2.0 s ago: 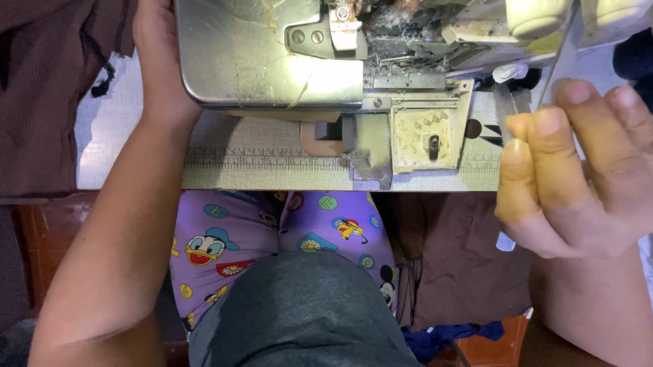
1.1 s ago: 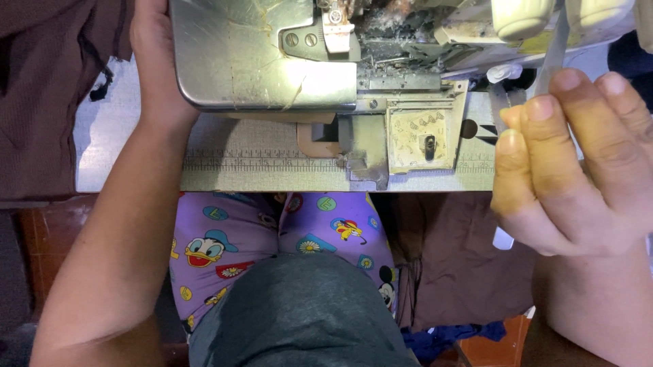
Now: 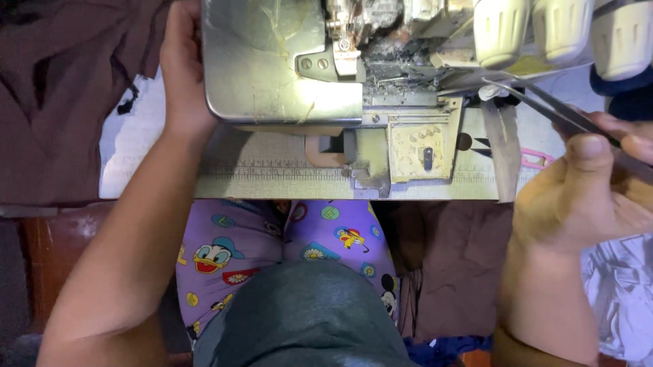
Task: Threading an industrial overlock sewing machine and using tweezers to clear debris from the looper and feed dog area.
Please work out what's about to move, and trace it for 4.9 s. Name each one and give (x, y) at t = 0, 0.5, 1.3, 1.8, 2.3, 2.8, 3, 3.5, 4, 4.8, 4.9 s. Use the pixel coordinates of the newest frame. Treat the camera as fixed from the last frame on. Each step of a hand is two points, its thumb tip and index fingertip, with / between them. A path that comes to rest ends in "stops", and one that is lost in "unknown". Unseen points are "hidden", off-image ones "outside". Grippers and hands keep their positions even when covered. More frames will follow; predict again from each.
metal tweezers: (582, 122) (567, 152) (543, 175) (534, 171) (537, 172) (535, 173) (528, 169) (535, 173) (527, 185) (477, 185) (468, 188)
left hand: (238, 44)/(220, 25) (243, 44)/(217, 19) (236, 38)/(218, 11) stops
right hand: (592, 137)/(625, 151) (553, 123)/(582, 165) (537, 143)/(553, 185) (526, 144)/(543, 180) (530, 149)/(548, 181) (527, 142)/(542, 179) (522, 141)/(536, 175) (527, 142)/(541, 176) (521, 167)/(540, 196) (458, 167)/(483, 181) (447, 178)/(476, 191)

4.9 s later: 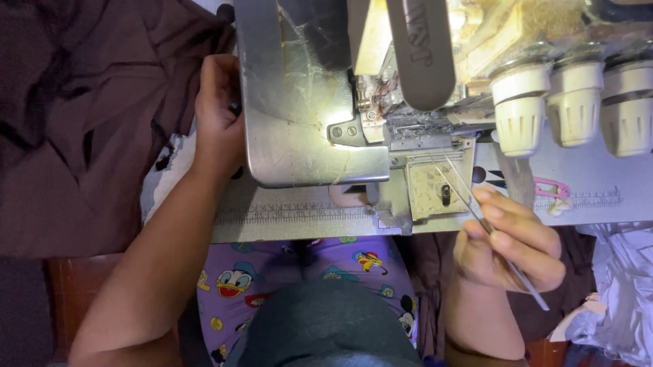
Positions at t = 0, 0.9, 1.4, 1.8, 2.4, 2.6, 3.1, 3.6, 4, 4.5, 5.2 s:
metal tweezers: (492, 232) (453, 194) (411, 230) (408, 234) (450, 199) (460, 181) (453, 186) (458, 185) (461, 189) (465, 181) (447, 211)
right hand: (470, 222)/(499, 235) (432, 187)/(444, 201) (391, 226)/(392, 222) (395, 235)/(397, 234) (428, 200)/(446, 208) (432, 169)/(453, 183) (431, 181)/(444, 191) (435, 178)/(450, 189) (440, 181)/(455, 192) (449, 171)/(463, 179) (417, 213)/(437, 208)

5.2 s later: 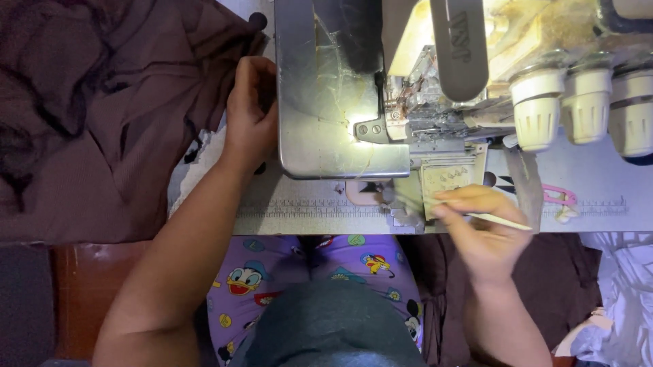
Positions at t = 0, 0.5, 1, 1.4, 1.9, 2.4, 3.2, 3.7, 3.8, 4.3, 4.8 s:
metal tweezers: (459, 209) (490, 168) (506, 191) (483, 174) (491, 178) (453, 235) (525, 211) (506, 200) (510, 203) (512, 221) (528, 212)
right hand: (430, 211)/(450, 206) (468, 148)/(491, 169) (501, 175)/(512, 193) (468, 157)/(482, 176) (475, 155)/(494, 177) (425, 234)/(442, 230) (490, 200)/(515, 212) (493, 205)/(494, 196) (494, 206)/(498, 201) (489, 223)/(504, 216) (508, 221)/(516, 206)

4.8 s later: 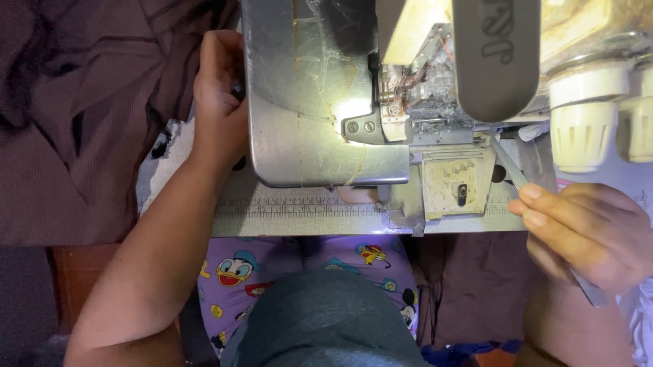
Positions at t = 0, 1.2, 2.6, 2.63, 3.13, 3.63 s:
metal tweezers: (543, 220) (524, 209) (501, 206) (501, 205) (491, 205) (485, 210)
right hand: (518, 229)/(530, 213) (504, 206)/(516, 212) (486, 208)/(492, 204) (487, 207)/(492, 204) (470, 200)/(485, 209) (461, 207)/(475, 213)

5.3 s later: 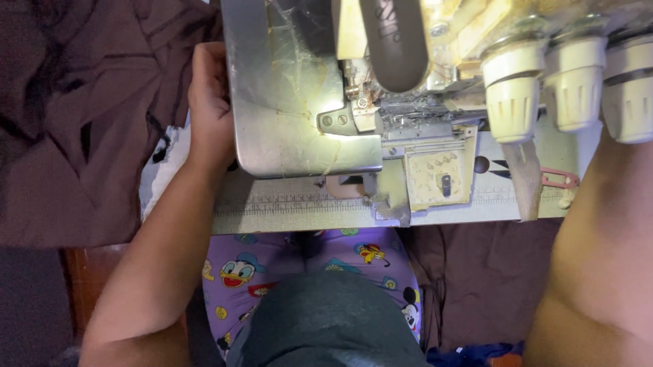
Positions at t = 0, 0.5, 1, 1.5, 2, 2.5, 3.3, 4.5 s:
metal tweezers: hidden hidden hidden (497, 170) (496, 191) (500, 189) (507, 187) (513, 189)

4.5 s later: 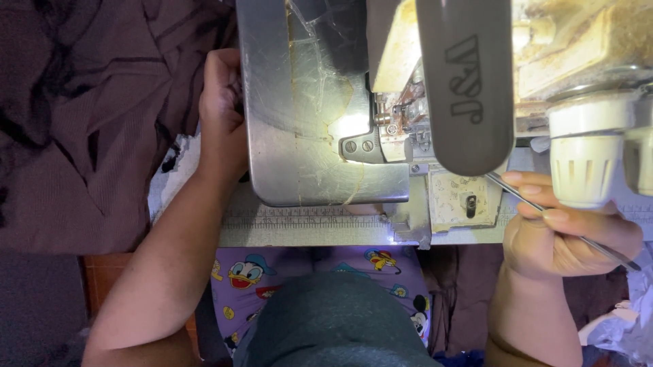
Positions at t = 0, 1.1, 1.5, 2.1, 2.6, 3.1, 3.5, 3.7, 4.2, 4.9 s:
metal tweezers: (549, 214) (520, 211) (501, 217) (487, 217) (478, 220) (507, 210) (501, 208) (498, 205) (518, 207) (538, 207)
left hand: (277, 94)/(254, 71) (279, 92)/(255, 67) (278, 94)/(254, 71) (279, 94)/(254, 69) (280, 95)/(255, 71) (276, 93)/(252, 71) (279, 93)/(256, 71) (280, 94)/(256, 71) (280, 94)/(257, 72) (261, 93)/(253, 77)
right hand: (548, 215)/(551, 214) (504, 193)/(525, 215) (484, 218)/(505, 221) (474, 218)/(490, 226) (462, 224)/(481, 228) (494, 199)/(527, 223) (483, 200)/(514, 219) (485, 196)/(511, 215) (501, 197)/(533, 213) (529, 199)/(566, 216)

